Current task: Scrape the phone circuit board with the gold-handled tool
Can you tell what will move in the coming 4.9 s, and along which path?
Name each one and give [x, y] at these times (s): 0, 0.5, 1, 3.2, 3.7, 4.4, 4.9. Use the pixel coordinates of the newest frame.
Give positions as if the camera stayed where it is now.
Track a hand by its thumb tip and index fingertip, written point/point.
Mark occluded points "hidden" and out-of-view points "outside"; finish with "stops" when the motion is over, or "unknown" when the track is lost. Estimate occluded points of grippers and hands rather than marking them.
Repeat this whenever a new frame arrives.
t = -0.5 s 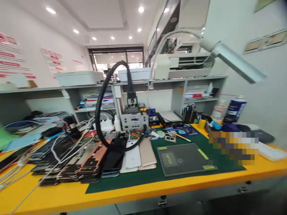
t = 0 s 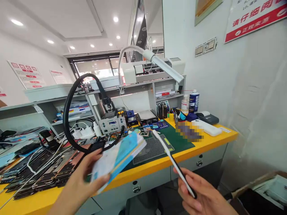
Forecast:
blue and white flat box: [118, 160] [147, 143] [145, 143] stops
black and white toothbrush: [175, 164] [187, 152] [156, 136] [163, 130] stops
phone circuit board: [145, 134] [145, 134] [145, 134] [145, 134] [145, 133] [144, 130] [143, 144]
left hand: [113, 163]/[110, 148] [137, 151]/[137, 139] [129, 163]/[130, 141] unknown
right hand: [184, 177]/[175, 174] [192, 158]/[186, 157] [165, 135]/[162, 138] [125, 106]/[125, 104] [144, 134]/[144, 131] [144, 134]/[141, 127] [147, 144]/[140, 137]

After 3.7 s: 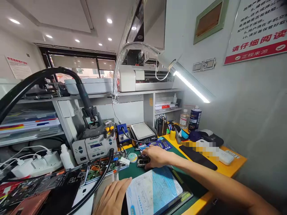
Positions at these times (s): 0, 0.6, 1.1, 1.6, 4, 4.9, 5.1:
phone circuit board: [143, 161] [144, 157] [148, 190] stops
gold-handled scraping tool: [155, 156] [155, 156] [155, 156] [155, 156] [152, 161] [154, 163] [154, 163]
right hand: [144, 164]/[143, 157] [146, 166]/[140, 154] [158, 194]/[144, 178] [168, 156]/[169, 155] [145, 175]/[150, 174] [147, 178]/[150, 177] [147, 179]/[149, 177]

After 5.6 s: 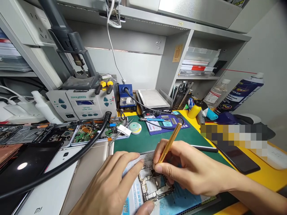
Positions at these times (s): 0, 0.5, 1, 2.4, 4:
right hand: [156, 174]/[158, 167] [156, 172]/[157, 168] [158, 173]/[158, 172] [153, 171]/[162, 164] [158, 166]/[161, 168]

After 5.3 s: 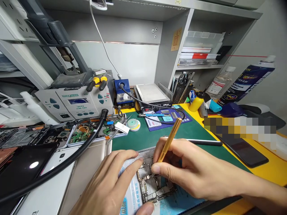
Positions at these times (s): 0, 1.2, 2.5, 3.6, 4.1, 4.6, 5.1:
left hand: [147, 195]/[144, 160] [142, 191]/[143, 159] [143, 191]/[145, 160] [149, 194]/[145, 160] [141, 193]/[144, 162] [140, 192]/[143, 161] [141, 190]/[144, 159]
right hand: [154, 173]/[159, 168] [155, 164]/[159, 166] [154, 164]/[158, 165] [154, 170]/[157, 172] [152, 169]/[157, 171] [154, 166]/[157, 169] [155, 168]/[157, 169]

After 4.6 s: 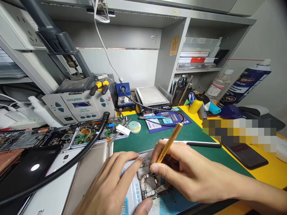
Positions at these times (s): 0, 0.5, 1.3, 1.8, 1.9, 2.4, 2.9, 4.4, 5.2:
gold-handled scraping tool: [168, 146] [169, 146] [164, 147] [168, 152] [169, 153] [171, 148] stops
right hand: [153, 167]/[156, 170] [154, 168]/[156, 170] [153, 170]/[154, 170] [154, 174]/[156, 175] [154, 176]/[156, 178] [154, 169]/[158, 173] [154, 171]/[158, 175] [154, 171]/[156, 174] [154, 171]/[156, 175]

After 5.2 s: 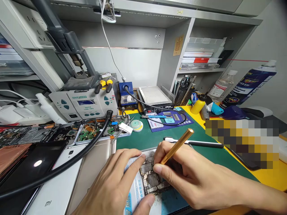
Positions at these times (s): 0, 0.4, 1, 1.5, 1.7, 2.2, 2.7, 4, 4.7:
phone circuit board: [155, 177] [155, 177] [155, 177] [155, 177] [154, 176] [151, 178] [146, 176] [148, 178] [149, 185]
gold-handled scraping tool: [175, 148] [172, 147] [177, 139] [180, 130] [180, 129] [180, 127] [182, 125] [184, 124] [184, 123]
left hand: [142, 190]/[146, 159] [142, 188]/[147, 159] [142, 189]/[147, 159] [142, 188]/[144, 159] [144, 195]/[140, 165] [143, 201]/[133, 171] [139, 190]/[129, 180] [140, 193]/[135, 181] [142, 193]/[147, 162]
right hand: [158, 167]/[159, 171] [156, 167]/[160, 171] [158, 157]/[162, 164] [159, 149]/[166, 153] [159, 148]/[166, 150] [161, 144]/[167, 147] [162, 141]/[170, 145] [161, 143]/[171, 143] [165, 144]/[173, 145]

